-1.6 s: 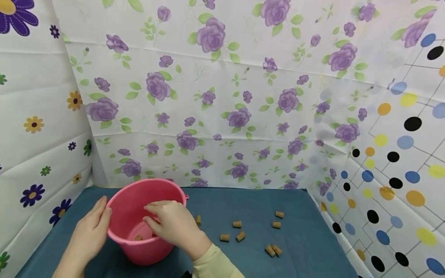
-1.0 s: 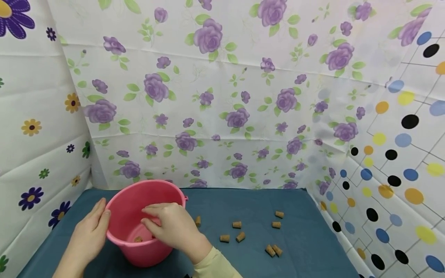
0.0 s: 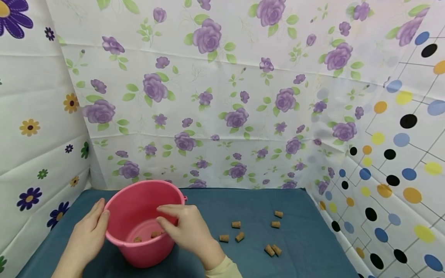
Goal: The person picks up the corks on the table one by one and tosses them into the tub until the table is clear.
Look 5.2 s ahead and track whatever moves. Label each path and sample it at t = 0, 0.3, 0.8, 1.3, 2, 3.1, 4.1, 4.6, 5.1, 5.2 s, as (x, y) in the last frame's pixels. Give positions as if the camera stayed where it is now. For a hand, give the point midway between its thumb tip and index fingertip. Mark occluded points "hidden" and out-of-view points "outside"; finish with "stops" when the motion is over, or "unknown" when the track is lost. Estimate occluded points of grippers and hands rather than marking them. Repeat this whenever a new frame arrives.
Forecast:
brown cork: (224, 239) (224, 239) (224, 239) (224, 239) (224, 239) (223, 238) (223, 236) (222, 234) (217, 219) (216, 213)
right hand: (155, 211) (164, 211) (192, 213) (224, 226) (236, 241) (223, 242) (222, 238) (221, 236) (213, 219) (213, 213)

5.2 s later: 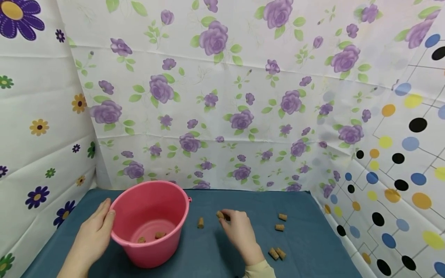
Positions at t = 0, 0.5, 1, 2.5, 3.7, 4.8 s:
brown cork: (220, 215) (225, 204) (230, 203) (217, 205) (197, 204) (183, 205)
right hand: (216, 215) (220, 203) (226, 201) (213, 203) (193, 202) (179, 203)

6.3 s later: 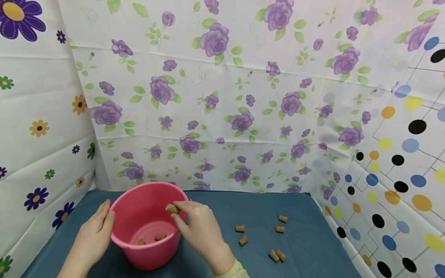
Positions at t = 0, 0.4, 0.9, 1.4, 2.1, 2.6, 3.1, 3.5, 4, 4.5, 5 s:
brown cork: (172, 209) (167, 213) (163, 215) (161, 215) (160, 216) hidden hidden hidden hidden hidden hidden
right hand: (170, 207) (165, 211) (160, 213) (158, 213) (157, 211) (159, 211) (159, 212) (161, 212) (172, 204) (194, 195) (199, 204)

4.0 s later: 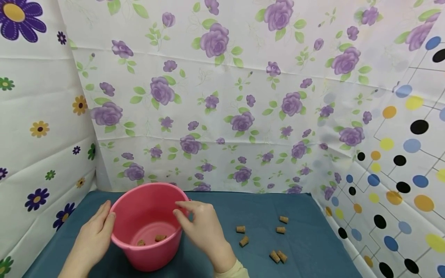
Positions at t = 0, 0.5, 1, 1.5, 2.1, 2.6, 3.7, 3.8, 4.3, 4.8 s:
brown cork: hidden (201, 225) (201, 225) (201, 225) (200, 224) (199, 223) (196, 226) (196, 226) (201, 226) (215, 214)
right hand: (173, 205) (194, 196) (199, 205) (198, 213) (197, 224) (197, 224) (197, 228) (197, 228) (198, 225) (211, 214)

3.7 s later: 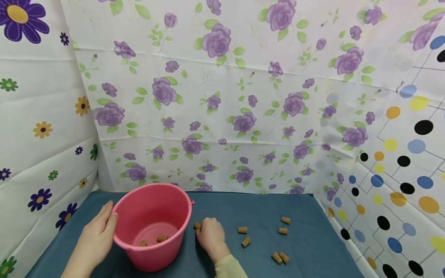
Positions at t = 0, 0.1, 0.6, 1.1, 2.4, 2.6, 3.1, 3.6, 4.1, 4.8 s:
brown cork: (198, 226) (198, 227) (203, 227) (217, 214) (215, 198) (208, 199) (194, 202) (180, 209) (178, 211) (171, 214)
right hand: (198, 229) (198, 229) (200, 226) (212, 214) (213, 197) (206, 196) (191, 199) (179, 205) (177, 208) (172, 210)

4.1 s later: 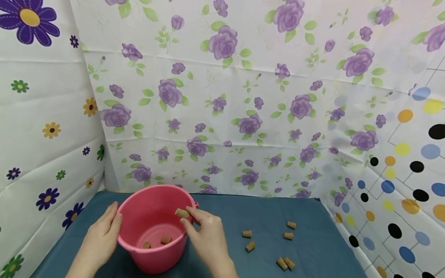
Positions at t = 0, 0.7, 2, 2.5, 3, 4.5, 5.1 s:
brown cork: (182, 214) (176, 216) (147, 246) stops
right hand: (181, 210) (176, 212) (175, 214) (184, 212) (207, 214) (267, 223) (272, 230)

